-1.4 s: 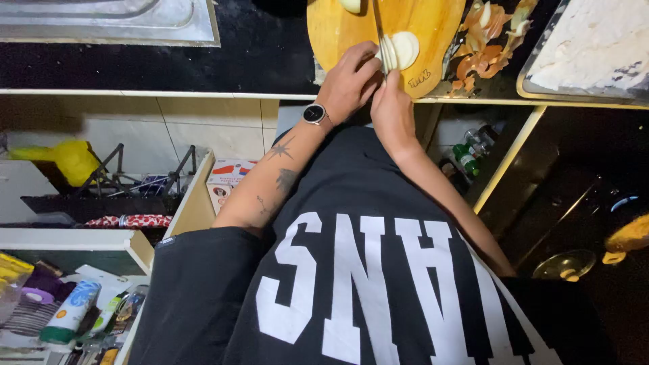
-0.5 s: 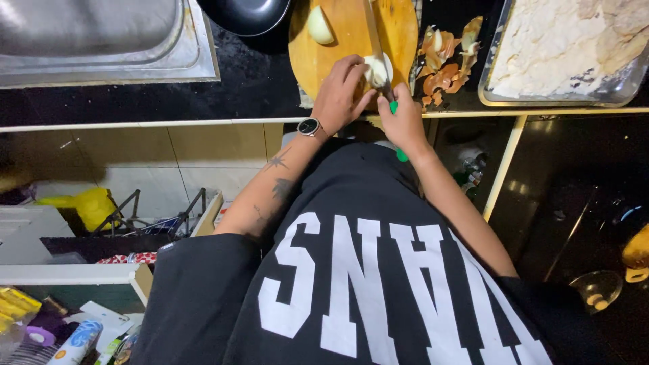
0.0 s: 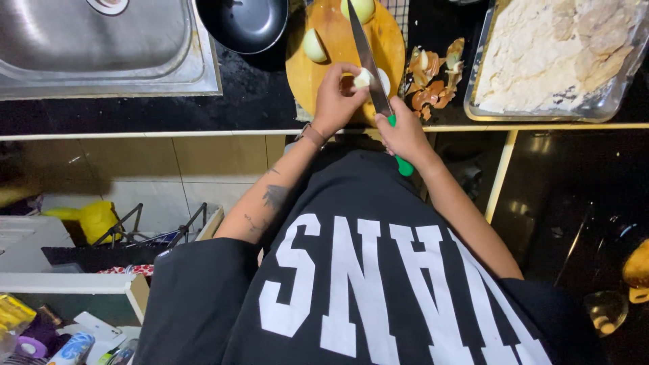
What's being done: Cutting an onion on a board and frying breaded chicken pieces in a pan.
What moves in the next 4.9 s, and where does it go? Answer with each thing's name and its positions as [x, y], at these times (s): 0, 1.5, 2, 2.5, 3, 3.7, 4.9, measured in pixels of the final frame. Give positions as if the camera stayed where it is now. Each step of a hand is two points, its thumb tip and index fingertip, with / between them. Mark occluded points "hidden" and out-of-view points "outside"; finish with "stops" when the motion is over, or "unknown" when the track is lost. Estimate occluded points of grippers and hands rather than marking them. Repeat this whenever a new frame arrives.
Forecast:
green-handled knife: [376, 87] outside outside [280, 6] [395, 11] [417, 46] [426, 60]
onion end piece: [362, 79] [287, 16] outside stops
left hand: [364, 92]/[357, 73] [246, 35]/[240, 18] [226, 6]/outside outside outside outside [373, 88]/[379, 73]
right hand: [378, 117]/[383, 117] [269, 52]/[286, 9] [268, 20]/outside [307, 39]/[310, 18] [396, 59]/[412, 48] [413, 84]/[430, 74] [414, 97]/[430, 90]

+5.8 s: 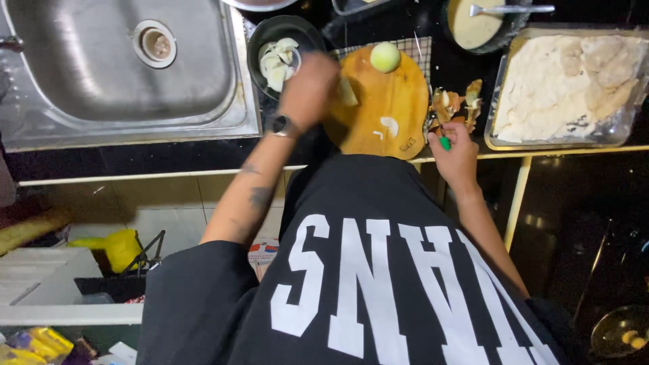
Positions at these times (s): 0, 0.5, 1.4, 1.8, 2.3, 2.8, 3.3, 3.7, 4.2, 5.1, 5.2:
green-handled knife: [433, 105] [431, 110] [399, 99] [420, 114] [430, 109] [420, 101] [419, 112] [395, 112] [372, 96] [367, 105] [362, 98]
peeled onion wedge: [347, 92] [347, 92] [347, 92] [347, 92] [347, 92] [347, 92] [350, 105] [354, 111] [359, 107] stops
left hand: [331, 84]/[337, 69] [393, 129]/[395, 125] [306, 90]/[315, 78] [392, 125]/[392, 121] [387, 135]/[389, 131] [294, 66]/[295, 42] [345, 105]/[350, 79] [352, 114]/[358, 103] [361, 109]/[368, 98] stops
right hand: [432, 137]/[444, 129] [429, 140]/[442, 131] [404, 128]/[414, 117] [423, 144]/[432, 134] [430, 138]/[440, 130] [424, 132]/[434, 123] [422, 141]/[431, 132] [400, 138]/[406, 130] [379, 116]/[386, 116] [379, 132]/[381, 132] [372, 124]/[373, 122]

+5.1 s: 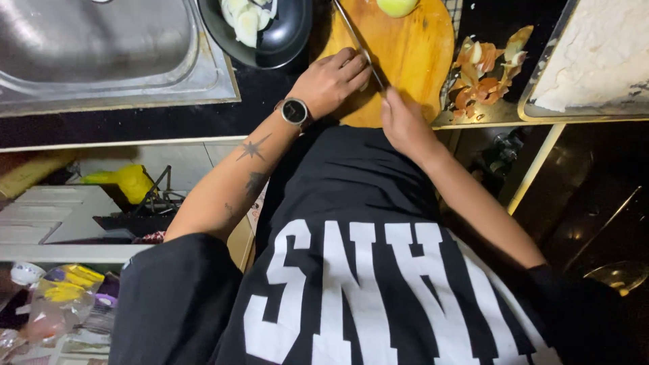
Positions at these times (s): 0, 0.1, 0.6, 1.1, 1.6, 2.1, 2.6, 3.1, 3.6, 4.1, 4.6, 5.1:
green-handled knife: [371, 65] [365, 52] [372, 61] [373, 69] [367, 55] [367, 64] [359, 58] [370, 64] [373, 76] [361, 67] [371, 68] [372, 80]
peeled onion wedge: [362, 71] [362, 71] [360, 74] [361, 75] [363, 73] [360, 79] [360, 78] [361, 78] [361, 80] stops
left hand: [361, 76]/[369, 62] [360, 75]/[369, 64] [356, 80]/[364, 68] [357, 74]/[365, 62] [359, 76]/[362, 63] [354, 78]/[361, 65] [359, 77]/[358, 66] [354, 77]/[361, 67] [356, 77]/[361, 65] [352, 79]/[359, 68] stops
right hand: [384, 103]/[386, 103] [376, 91]/[378, 87] [382, 90]/[389, 94] [385, 104]/[387, 101] [385, 95]/[392, 95] [375, 89]/[381, 87] [373, 95]/[379, 93] [375, 92]/[385, 93] [383, 110]/[388, 107] [371, 99]/[380, 97] [374, 96]/[379, 94] [378, 108]/[382, 105]

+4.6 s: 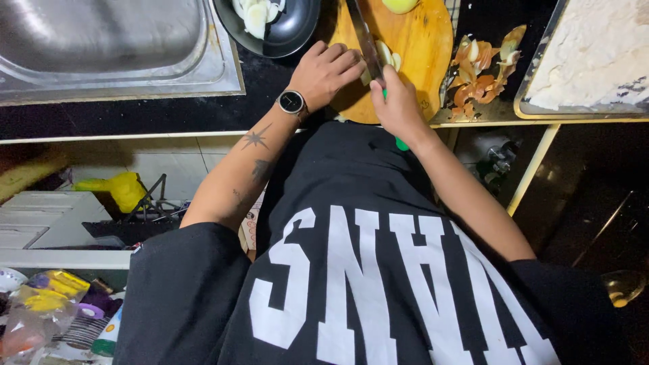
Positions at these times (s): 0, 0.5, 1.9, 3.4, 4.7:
peeled onion wedge: [365, 73] [365, 72] [376, 56] stops

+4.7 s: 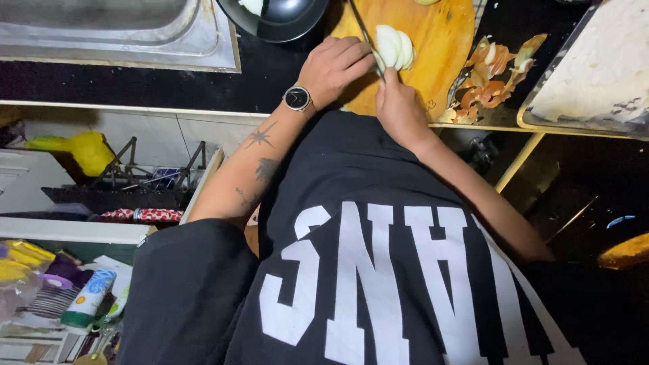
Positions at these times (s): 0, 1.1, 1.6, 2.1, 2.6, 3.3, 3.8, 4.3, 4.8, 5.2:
green-handled knife: [376, 57] [450, 52] [468, 68] [437, 37] [436, 2] [460, 57] [457, 52] stops
bunch of onion slices: [251, 5] [251, 5] [251, 5] [251, 5] [251, 5] outside [267, 2] [267, 2] hidden hidden
peeled onion wedge: [390, 50] [394, 70] [404, 45] [388, 43] [388, 43] [388, 43] [386, 33] [360, 4] outside outside
small black bowl: [273, 10] [273, 10] [273, 10] [273, 10] [273, 10] outside stops
left hand: [368, 62]/[373, 53] [375, 94]/[383, 73] [408, 60]/[416, 50] [340, 53]/[337, 31] [296, 48]/[287, 24] [266, 40]/[226, 4] [355, 80]/[360, 68] [271, 72]/[270, 66] [244, 31]/[218, 14] [242, 40]/[221, 27]
right hand: [381, 87]/[386, 80] [435, 79]/[449, 82] [458, 97]/[469, 103] [409, 71]/[431, 63] [398, 39]/[430, 27] [436, 92]/[462, 80] [372, 58]/[409, 22] [344, 32]/outside [381, 15]/outside [386, 42]/[381, 32]

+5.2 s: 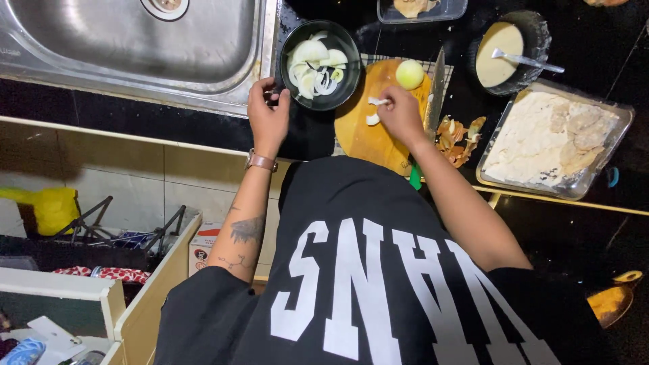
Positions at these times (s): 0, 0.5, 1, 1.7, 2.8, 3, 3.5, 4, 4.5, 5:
green-handled knife: [433, 118] [433, 118] [433, 118] [434, 118] [414, 129] [412, 129] [418, 128] [413, 137] [413, 130] [407, 131]
peeled onion half: [410, 74] [410, 74] [410, 74] [410, 74] [411, 128] [409, 126] [411, 124] [406, 124] stops
left hand: [286, 92]/[273, 82] [290, 83]/[282, 71] [288, 93]/[273, 80] [355, 96]/[357, 82] [407, 142]/[411, 131] [398, 138]/[409, 126] [407, 135]/[415, 126] [405, 134]/[413, 122] [400, 131]/[410, 122] [403, 137]/[409, 122]
right hand: [384, 108]/[381, 102] [380, 77]/[377, 66] [381, 120]/[386, 102] [412, 142]/[437, 135] [410, 156]/[415, 154] [409, 154]/[416, 153] [415, 151]/[421, 154] [412, 161]/[416, 159] [411, 155]/[415, 155] [405, 151]/[407, 151]

